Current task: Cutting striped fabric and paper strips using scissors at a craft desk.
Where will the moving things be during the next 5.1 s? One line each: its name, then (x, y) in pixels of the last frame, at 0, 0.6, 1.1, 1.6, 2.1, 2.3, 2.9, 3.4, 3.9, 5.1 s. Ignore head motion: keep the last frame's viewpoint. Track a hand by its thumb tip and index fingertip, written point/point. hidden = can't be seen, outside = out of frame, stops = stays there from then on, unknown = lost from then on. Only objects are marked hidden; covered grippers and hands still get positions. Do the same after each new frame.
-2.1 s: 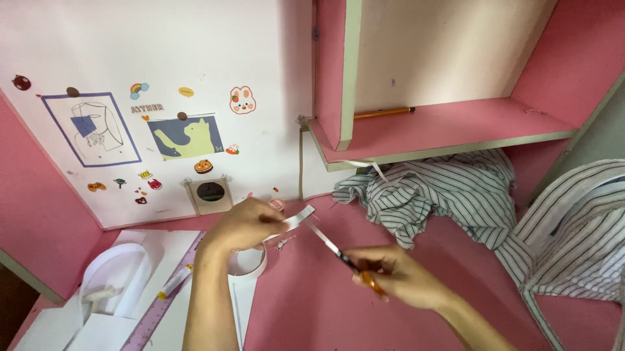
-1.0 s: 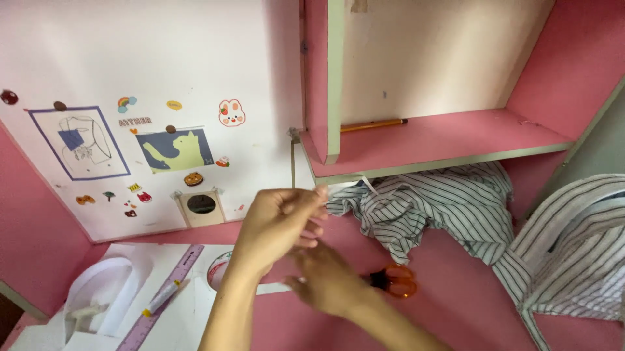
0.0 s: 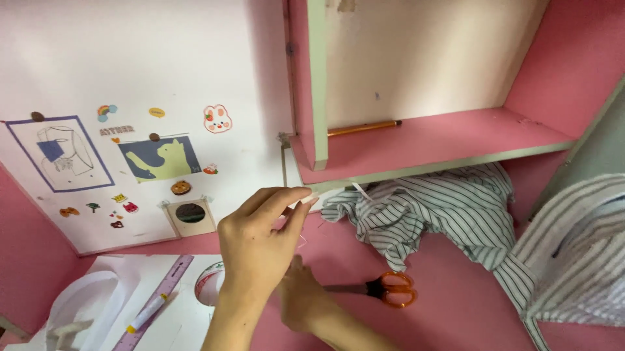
white paper strip: (303, 273) (421, 201) (434, 157) (431, 147) (426, 138) (439, 134) (386, 155) (348, 189) (350, 201) (347, 206)
narrow white tape strip: (322, 195) (324, 193) (350, 166) (375, 195) (380, 192) (389, 206) (366, 234) (326, 247) (347, 193) hidden
left hand: (306, 196)/(306, 194) (315, 201)/(317, 196) (334, 179)/(331, 179) (369, 209)/(365, 206) (371, 206)/(370, 209) (382, 217)/(378, 223) (370, 227)/(363, 224) (337, 203)/(325, 162) (339, 205)/(331, 152) (334, 203)/(332, 151)
right hand: (293, 300)/(270, 281) (395, 220)/(369, 197) (402, 160)/(368, 150) (420, 137)/(420, 138) (425, 136)/(419, 132) (443, 131)/(436, 129) (387, 162)/(380, 149) (336, 186)/(330, 185) (344, 195)/(328, 188) (336, 196)/(326, 206)

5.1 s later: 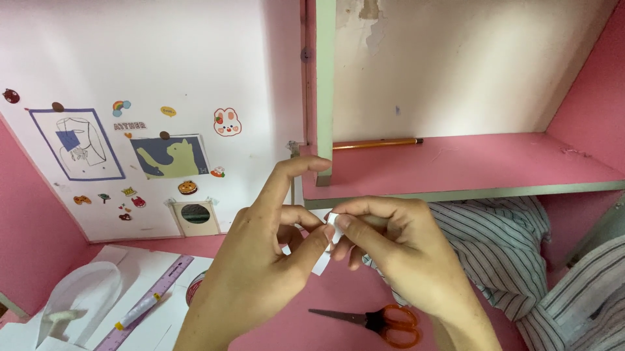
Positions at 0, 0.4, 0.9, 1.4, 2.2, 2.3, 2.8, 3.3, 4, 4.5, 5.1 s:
white paper strip: (326, 246) (327, 242) (333, 224) (343, 198) (359, 178) (366, 177) (360, 188) (357, 197) (359, 171) (361, 198) (363, 201)
narrow white tape strip: hidden hidden hidden (318, 268) (319, 230) (343, 214) (355, 202) (320, 212) (354, 209) (316, 211) (319, 208)
left hand: (328, 229)/(334, 170) (331, 227)/(333, 167) (329, 224)/(320, 175) (315, 186)/(304, 177) (297, 201)/(283, 165) (353, 230)/(327, 187) (343, 213)/(346, 211) (330, 210)/(323, 202) (343, 220)/(307, 221) (327, 210)/(294, 210) (327, 210)/(292, 208)
right hand: (334, 221)/(322, 230) (332, 227)/(319, 228) (333, 211)/(324, 218) (359, 191)/(353, 187) (383, 183)/(379, 177) (393, 180)/(383, 174) (399, 173)/(391, 174) (396, 180)/(385, 181) (402, 177)/(391, 176) (405, 179)/(390, 182) (406, 179)/(392, 188)

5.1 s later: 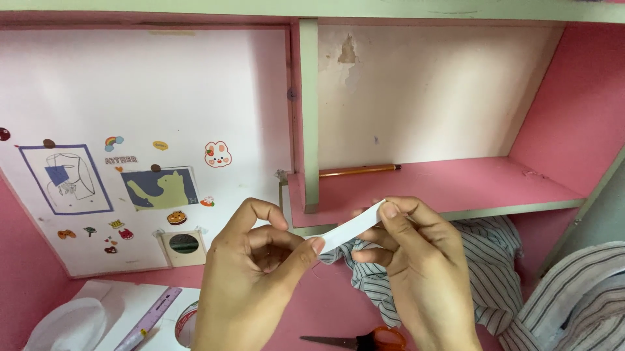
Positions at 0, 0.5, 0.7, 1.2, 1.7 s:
white paper strip: (351, 229) (352, 233) (351, 235) (349, 228) (340, 221)
narrow white tape strip: (311, 238) (313, 238) (306, 247) (292, 265) (274, 258)
left hand: (319, 239)/(286, 239) (321, 240)/(315, 209) (324, 246)/(332, 244) (322, 243)/(332, 249) (311, 239)/(323, 244)
right hand: (388, 208)/(377, 217) (389, 211)/(377, 220) (383, 212)/(371, 218) (338, 222)/(336, 217) (357, 215)/(350, 225)

